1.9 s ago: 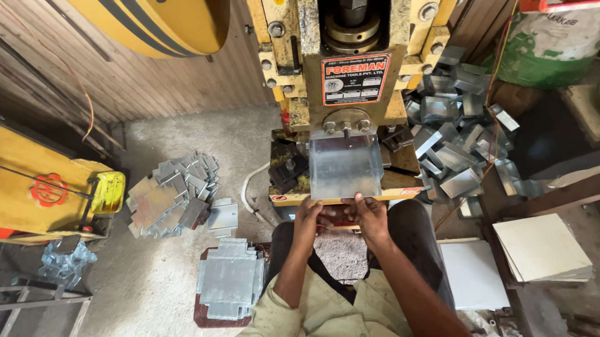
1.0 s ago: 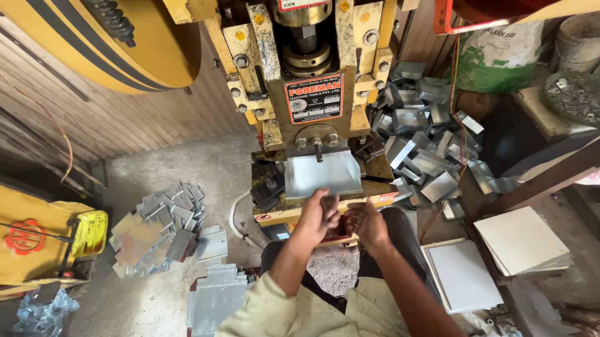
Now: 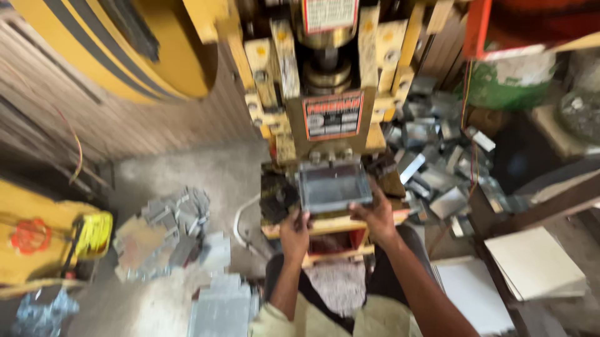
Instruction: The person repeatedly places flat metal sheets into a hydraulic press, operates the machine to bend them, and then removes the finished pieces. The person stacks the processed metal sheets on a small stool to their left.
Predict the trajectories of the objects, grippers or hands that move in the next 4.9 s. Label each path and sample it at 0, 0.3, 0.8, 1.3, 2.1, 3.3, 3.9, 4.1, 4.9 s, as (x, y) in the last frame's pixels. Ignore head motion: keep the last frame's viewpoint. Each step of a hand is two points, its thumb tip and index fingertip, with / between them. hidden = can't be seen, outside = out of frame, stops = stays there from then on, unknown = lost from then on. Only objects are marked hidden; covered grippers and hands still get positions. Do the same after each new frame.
galvanized metal sheet with folded edges: (335, 186) (334, 185) (335, 181) (422, 186) hidden hidden hidden hidden hidden
notched galvanized metal sheet: (223, 314) (223, 314) (223, 314) (223, 314) (214, 321) (208, 324) (204, 276) (248, 241) (349, 229)
left hand: (307, 214)/(304, 207) (307, 213)/(299, 204) (320, 216)/(301, 193) (311, 293)/(313, 277) (231, 325)/(197, 316) outside/(224, 320) (191, 303)/(184, 299) (219, 265)/(219, 264) (313, 252)/(313, 233)
right hand: (352, 206)/(367, 181) (351, 204)/(369, 184) (357, 196)/(368, 181) (460, 215)/(441, 204) (359, 252)/(350, 258) (344, 263)/(336, 268) (342, 260)/(336, 266) (348, 259)/(342, 265) (396, 241)/(382, 235)

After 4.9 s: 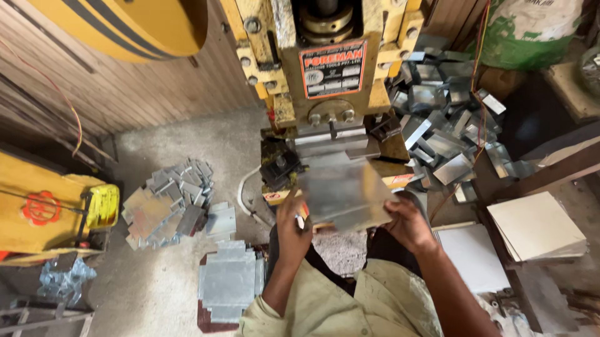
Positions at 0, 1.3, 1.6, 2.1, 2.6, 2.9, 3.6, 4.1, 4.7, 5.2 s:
notched galvanized metal sheet: (344, 192) (340, 169) (339, 169) (340, 150) (334, 176) (343, 183) (338, 167) (341, 152) (342, 158) (334, 163)
left hand: (309, 217)/(308, 198) (307, 195)/(312, 197) (304, 193)/(310, 195) (286, 191)/(310, 185) (322, 205)/(327, 191) (323, 206)/(319, 193) (301, 198)/(306, 190) (290, 194)/(305, 189) (318, 187)/(323, 182) (312, 190)/(308, 181)
right hand: (392, 205)/(379, 199) (376, 188)/(381, 171) (391, 176)/(379, 176) (401, 155)/(381, 155) (371, 226)/(357, 221) (396, 187)/(393, 185) (397, 168)/(369, 173) (403, 163)/(374, 167) (362, 188)/(358, 180) (350, 189)/(344, 195)

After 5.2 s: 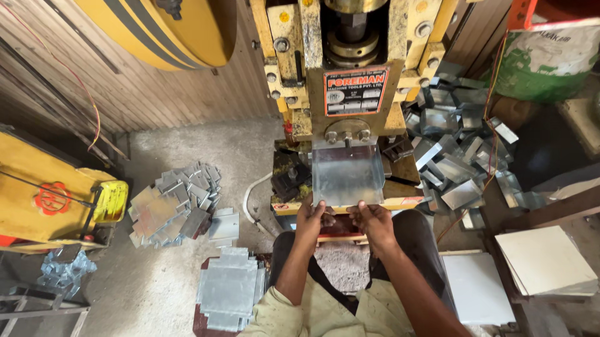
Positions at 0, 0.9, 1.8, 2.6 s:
notched galvanized metal sheet: (347, 176) (349, 163) (347, 166) (348, 169)
left hand: (323, 202)/(319, 192) (349, 180)/(358, 192) (321, 191)/(315, 179) (318, 194)/(312, 179)
right hand: (361, 203)/(354, 209) (394, 190)/(379, 190) (364, 188)/(383, 164) (366, 191)/(383, 168)

